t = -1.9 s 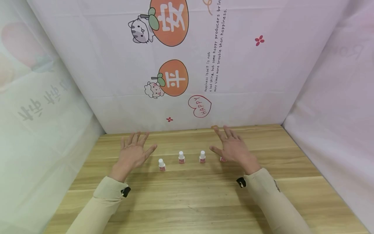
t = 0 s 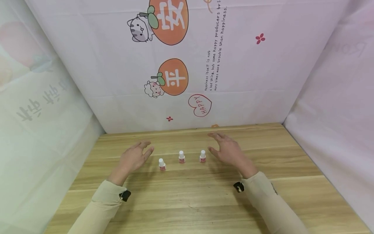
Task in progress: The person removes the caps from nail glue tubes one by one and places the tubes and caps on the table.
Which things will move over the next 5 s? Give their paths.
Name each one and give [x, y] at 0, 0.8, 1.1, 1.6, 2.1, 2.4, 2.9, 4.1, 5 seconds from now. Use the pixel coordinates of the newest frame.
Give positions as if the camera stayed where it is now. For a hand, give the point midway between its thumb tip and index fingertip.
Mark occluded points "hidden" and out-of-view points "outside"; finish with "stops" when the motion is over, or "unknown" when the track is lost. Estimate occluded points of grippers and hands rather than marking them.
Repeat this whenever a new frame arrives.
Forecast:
left hand: [155, 145] [154, 149] [155, 151] [156, 154] [157, 156] [156, 157] [157, 159] [160, 163] [161, 166]
right hand: [212, 141] [209, 144] [208, 145] [207, 147] [205, 148] [203, 149] [200, 152] [192, 156] [189, 160]

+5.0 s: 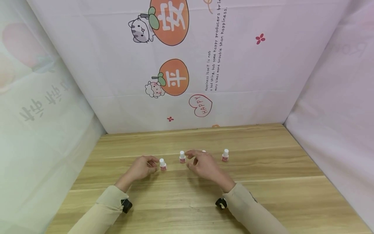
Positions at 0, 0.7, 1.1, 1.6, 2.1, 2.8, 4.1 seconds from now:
right hand: [190, 159] [188, 160] [186, 160] [184, 161] [181, 161] [176, 162] [169, 162]

